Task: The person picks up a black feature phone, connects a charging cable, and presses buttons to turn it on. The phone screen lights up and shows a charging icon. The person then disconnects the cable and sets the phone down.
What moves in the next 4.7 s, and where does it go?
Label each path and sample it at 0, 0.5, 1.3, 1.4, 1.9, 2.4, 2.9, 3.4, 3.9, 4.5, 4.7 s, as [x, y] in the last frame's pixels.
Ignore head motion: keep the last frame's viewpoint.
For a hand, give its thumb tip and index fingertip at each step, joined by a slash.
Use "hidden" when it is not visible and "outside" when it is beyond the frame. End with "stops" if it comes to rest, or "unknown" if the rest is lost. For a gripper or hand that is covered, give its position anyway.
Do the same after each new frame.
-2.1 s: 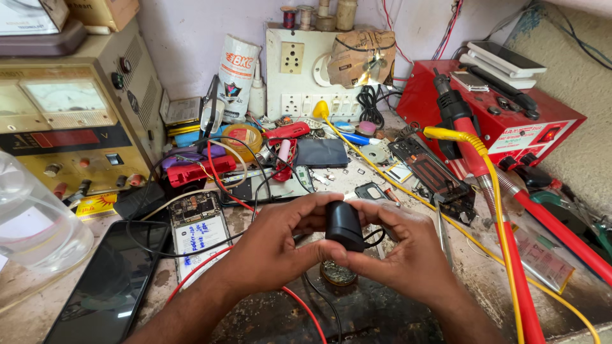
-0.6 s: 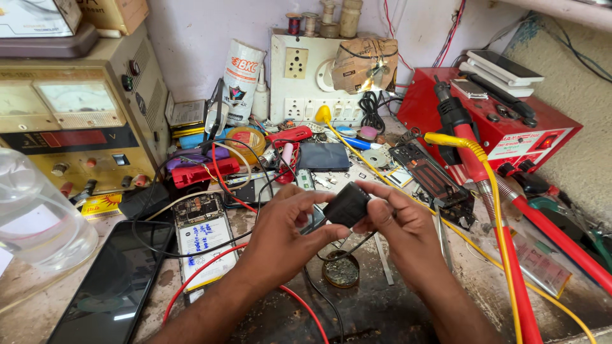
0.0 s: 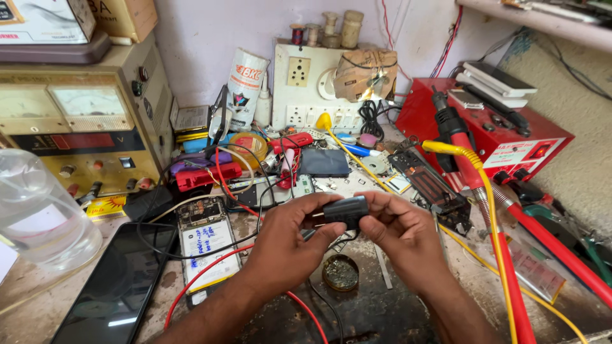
black charger adapter: [345, 211] [427, 123] [339, 114] [329, 113] [305, 111] [297, 90] [297, 84] stops
black charging cable: [322, 296] [323, 181] [330, 139] [337, 120] [236, 188] [228, 182] [270, 147] [314, 215] [425, 232] [318, 229] [337, 267]
left hand: [341, 229]/[338, 202] [314, 206]/[315, 197] [212, 145]/[217, 135] [214, 140]/[221, 133] [202, 135]/[208, 130] [168, 125]/[162, 101] [159, 124]/[152, 88] [171, 135]/[159, 107] [194, 169]/[193, 145] [282, 199]/[278, 199] [304, 222]/[285, 216]
right hand: [362, 221]/[358, 197] [444, 152]/[440, 115] unknown

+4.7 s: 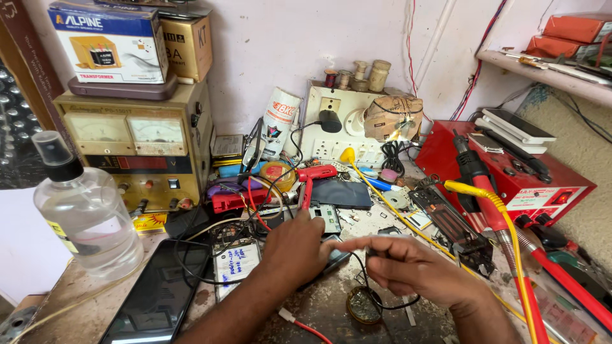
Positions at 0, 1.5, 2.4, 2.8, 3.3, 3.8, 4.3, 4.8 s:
black charging cable: [368, 287] [361, 272] [350, 284] [353, 287] [341, 289] [337, 304] [318, 315] [322, 316]
black feature phone: [328, 264] [335, 191] [325, 197] [322, 196] [325, 192] [330, 193] [333, 198] [328, 205]
left hand: [334, 244]/[317, 237] [329, 177]/[334, 166] [316, 182]/[306, 179] [316, 184]/[301, 176] [324, 187]/[297, 162] [329, 197]/[305, 162] [331, 217]/[334, 197] [327, 223]/[325, 199]
right hand: [371, 258]/[344, 242] [374, 221]/[368, 192] [363, 223]/[360, 212] [360, 227]/[358, 219] [356, 230]/[354, 225] [355, 233]/[365, 228] [342, 248]/[357, 246] [364, 250]/[366, 244]

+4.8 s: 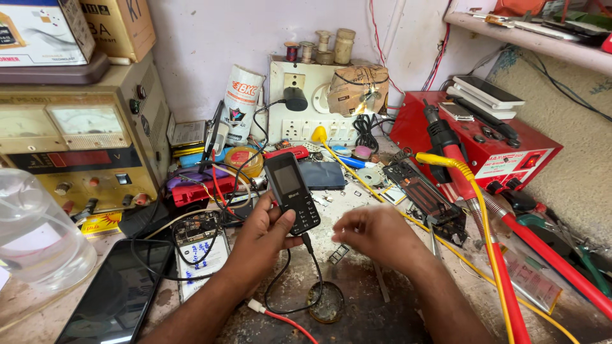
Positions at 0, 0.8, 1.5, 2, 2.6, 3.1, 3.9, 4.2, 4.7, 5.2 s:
black feature phone: [292, 193] [283, 188] [298, 196] [301, 197] stops
black phone back cover: [404, 251] [404, 251] [404, 251] [404, 251] [404, 251] [384, 227] hidden hidden hidden hidden
small round metal tin: [325, 302] [325, 302] [335, 244] stops
small solder wire spool: hidden hidden hidden [361, 227] [361, 227] [361, 227] [369, 216] [369, 214] [372, 214] [375, 214]
thin orange-handled tool: [412, 245] [412, 245] [412, 245] [412, 245] [393, 218] hidden hidden hidden hidden hidden
left hand: [292, 212]/[289, 187] [276, 203]/[282, 188] [291, 211]/[289, 186] [295, 215]/[292, 189] stops
right hand: [333, 237]/[336, 230] [336, 294]/[326, 257] [334, 236]/[340, 211] [411, 176]/[410, 172] [397, 229]/[400, 221] [380, 226]/[385, 222] [364, 228]/[366, 209] [359, 228]/[361, 212] [365, 225]/[346, 215] [369, 226]/[369, 207]

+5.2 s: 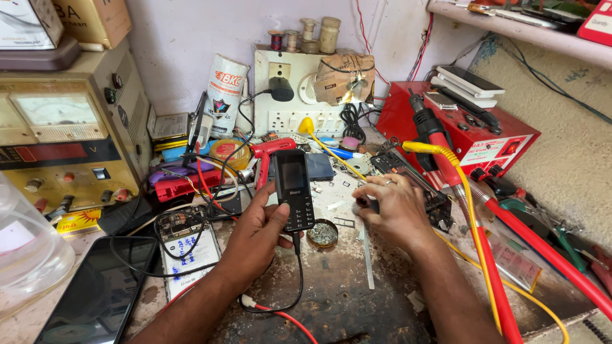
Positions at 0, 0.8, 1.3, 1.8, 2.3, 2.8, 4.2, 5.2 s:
black charging cable: [293, 305] [293, 305] [293, 306] [294, 306] [294, 306] [293, 306] [300, 276] [304, 290]
black feature phone: [294, 190] [295, 191] [295, 191] [295, 191] [296, 192] [295, 192] [296, 188] [307, 176]
right hand: [359, 216]/[358, 197] [355, 220]/[359, 178] [349, 211]/[360, 177] [342, 219]/[345, 211] [366, 182]/[364, 176] [419, 218]/[428, 217] [314, 189]/[301, 199] [327, 177]/[310, 189]

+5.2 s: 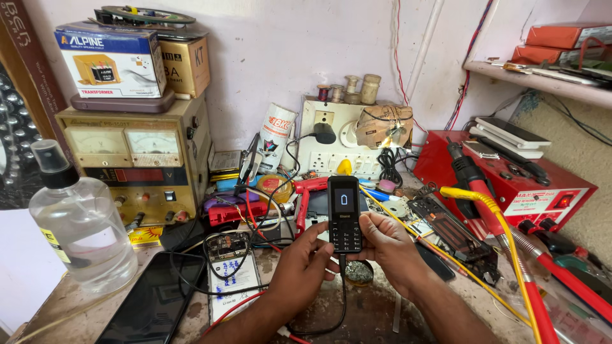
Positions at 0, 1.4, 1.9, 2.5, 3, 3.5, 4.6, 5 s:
black charging cable: [337, 325] [337, 330] [339, 330] [340, 331] [343, 331] [341, 330] [344, 343] outside
black feature phone: [344, 214] [345, 216] [345, 217] [347, 218] [346, 218] [345, 217] [328, 232] [330, 244]
left hand: [330, 248]/[330, 224] [332, 251]/[338, 233] [333, 252]/[338, 232] [335, 253]/[339, 233] [335, 254]/[338, 234] [334, 253]/[339, 234] [343, 259]/[331, 231] [344, 264]/[332, 229]
right hand: [363, 215]/[346, 226] [364, 216]/[349, 226] [353, 231]/[347, 224] [353, 234]/[347, 225] [351, 234]/[346, 225] [351, 233]/[345, 224] [350, 235]/[337, 238] [401, 243]/[415, 244]

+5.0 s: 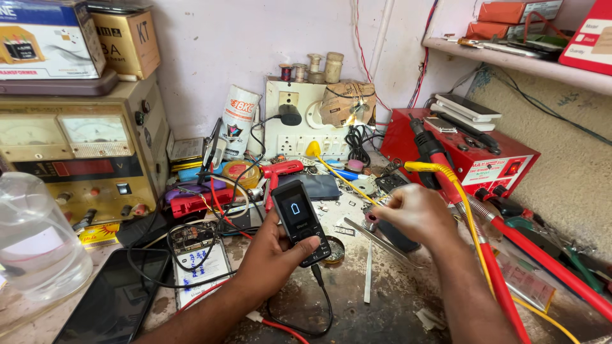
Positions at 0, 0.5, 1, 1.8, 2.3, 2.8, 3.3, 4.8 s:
black charging cable: [323, 331] [317, 326] [311, 320] [308, 306] [310, 305] [315, 313] [273, 263] [262, 316]
black feature phone: [300, 223] [297, 218] [283, 204] [284, 196] [290, 199] [291, 206] [340, 255] [309, 224]
black phone back cover: [398, 235] [365, 214] [328, 191] [292, 195] [296, 197] [289, 201] [346, 252] [311, 223]
left hand: [315, 241]/[301, 208] [311, 235]/[289, 194] [293, 211]/[287, 188] [292, 208]/[300, 192] [298, 216]/[307, 197] [301, 213]/[312, 207] [343, 273]/[352, 264] [311, 219]/[320, 221]
right hand: [371, 216]/[384, 216] [403, 217]/[411, 221] [344, 195]/[330, 189] [299, 237]/[305, 199] [300, 242]/[304, 199] [295, 249]/[303, 204] [355, 187]/[348, 219] [343, 190]/[322, 189]

